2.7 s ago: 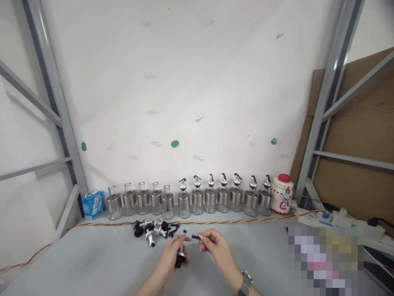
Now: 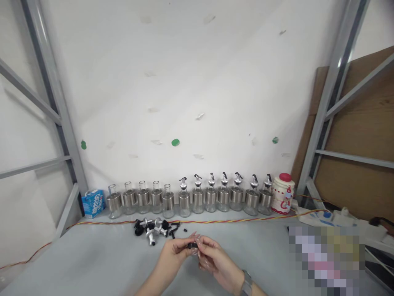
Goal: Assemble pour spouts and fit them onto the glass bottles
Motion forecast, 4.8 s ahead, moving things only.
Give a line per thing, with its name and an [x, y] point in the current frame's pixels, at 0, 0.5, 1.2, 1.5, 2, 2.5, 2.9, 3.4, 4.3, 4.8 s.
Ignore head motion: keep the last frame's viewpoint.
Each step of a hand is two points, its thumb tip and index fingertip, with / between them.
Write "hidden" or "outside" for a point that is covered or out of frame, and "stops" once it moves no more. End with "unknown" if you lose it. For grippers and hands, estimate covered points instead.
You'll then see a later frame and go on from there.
silver pour spout with black base: [190, 247] [190, 247] [190, 248] [191, 249] [192, 250] stops
left hand: [197, 250]/[200, 239] [198, 251]/[200, 238] [197, 251]/[200, 239] [198, 252]/[201, 241] [201, 252]/[202, 241] [198, 246]/[201, 243] [202, 254]/[202, 238] [201, 252]/[204, 238] [201, 260]/[203, 239] [197, 256]/[201, 235]

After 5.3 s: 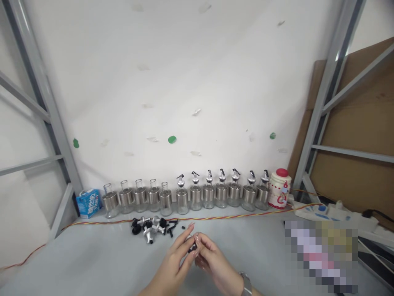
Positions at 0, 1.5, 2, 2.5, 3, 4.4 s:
silver pour spout with black base: [192, 248] [181, 244] [183, 249] [181, 239] [185, 240] [164, 178]
small black spout lever: [194, 246] [172, 246] [173, 252] [174, 238] [183, 231] [165, 171]
left hand: [194, 253]/[200, 236] [182, 233]/[183, 225] [185, 245]/[187, 223] [179, 229]/[187, 225] [181, 235]/[187, 222] [177, 230]/[181, 240]
right hand: [196, 237]/[195, 246] [200, 227]/[201, 237] [200, 229]/[200, 238] [199, 229]/[199, 239] [200, 227]/[200, 238] [163, 175]/[163, 175]

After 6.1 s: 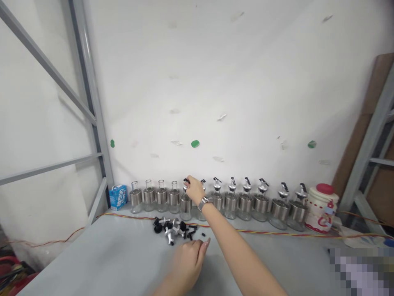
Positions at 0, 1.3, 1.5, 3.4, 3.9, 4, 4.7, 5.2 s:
right hand: [188, 184]/[185, 182] [185, 193]/[182, 188] [181, 196]/[180, 186] [192, 207]/[193, 196] [184, 187]/[187, 183] [186, 187]/[188, 184] [182, 191]/[184, 185] [181, 188]/[181, 188]

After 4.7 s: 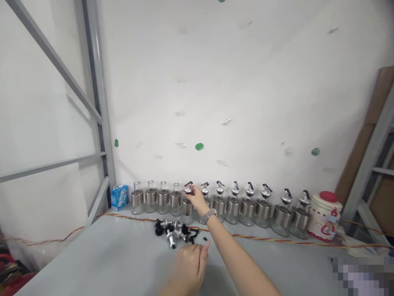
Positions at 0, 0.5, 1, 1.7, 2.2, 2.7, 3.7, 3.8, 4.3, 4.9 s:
silver pour spout: [171, 240] [171, 240] [171, 240] [171, 240] [171, 240] [171, 240] [171, 240] [171, 240] [171, 240] [190, 240]

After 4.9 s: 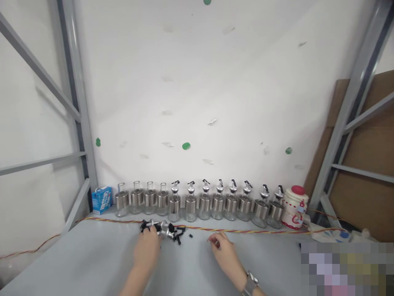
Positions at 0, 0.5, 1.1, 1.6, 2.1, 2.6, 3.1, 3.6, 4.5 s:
silver pour spout: [176, 239] [193, 238] [206, 240] [208, 238] [194, 243] [195, 241] [198, 245] [198, 246] [197, 251]
black spout stopper: [144, 232] [144, 232] [153, 226] [161, 220] [184, 240] [184, 236] [192, 241] [193, 243] [192, 251]
left hand: [158, 235]/[154, 233] [191, 239]/[193, 242] [147, 231]/[141, 227] [164, 219]/[159, 215] [190, 248]/[189, 236] [185, 228]/[188, 229] [191, 234]/[194, 234] [192, 236]/[198, 239] [194, 242]/[192, 254]
right hand: [214, 244]/[209, 243] [202, 239]/[194, 235] [209, 236]/[207, 241] [210, 234]/[209, 234] [201, 244]/[202, 246] [200, 244]/[201, 246] [199, 250]/[198, 260] [199, 251]/[199, 267] [205, 256]/[202, 264]

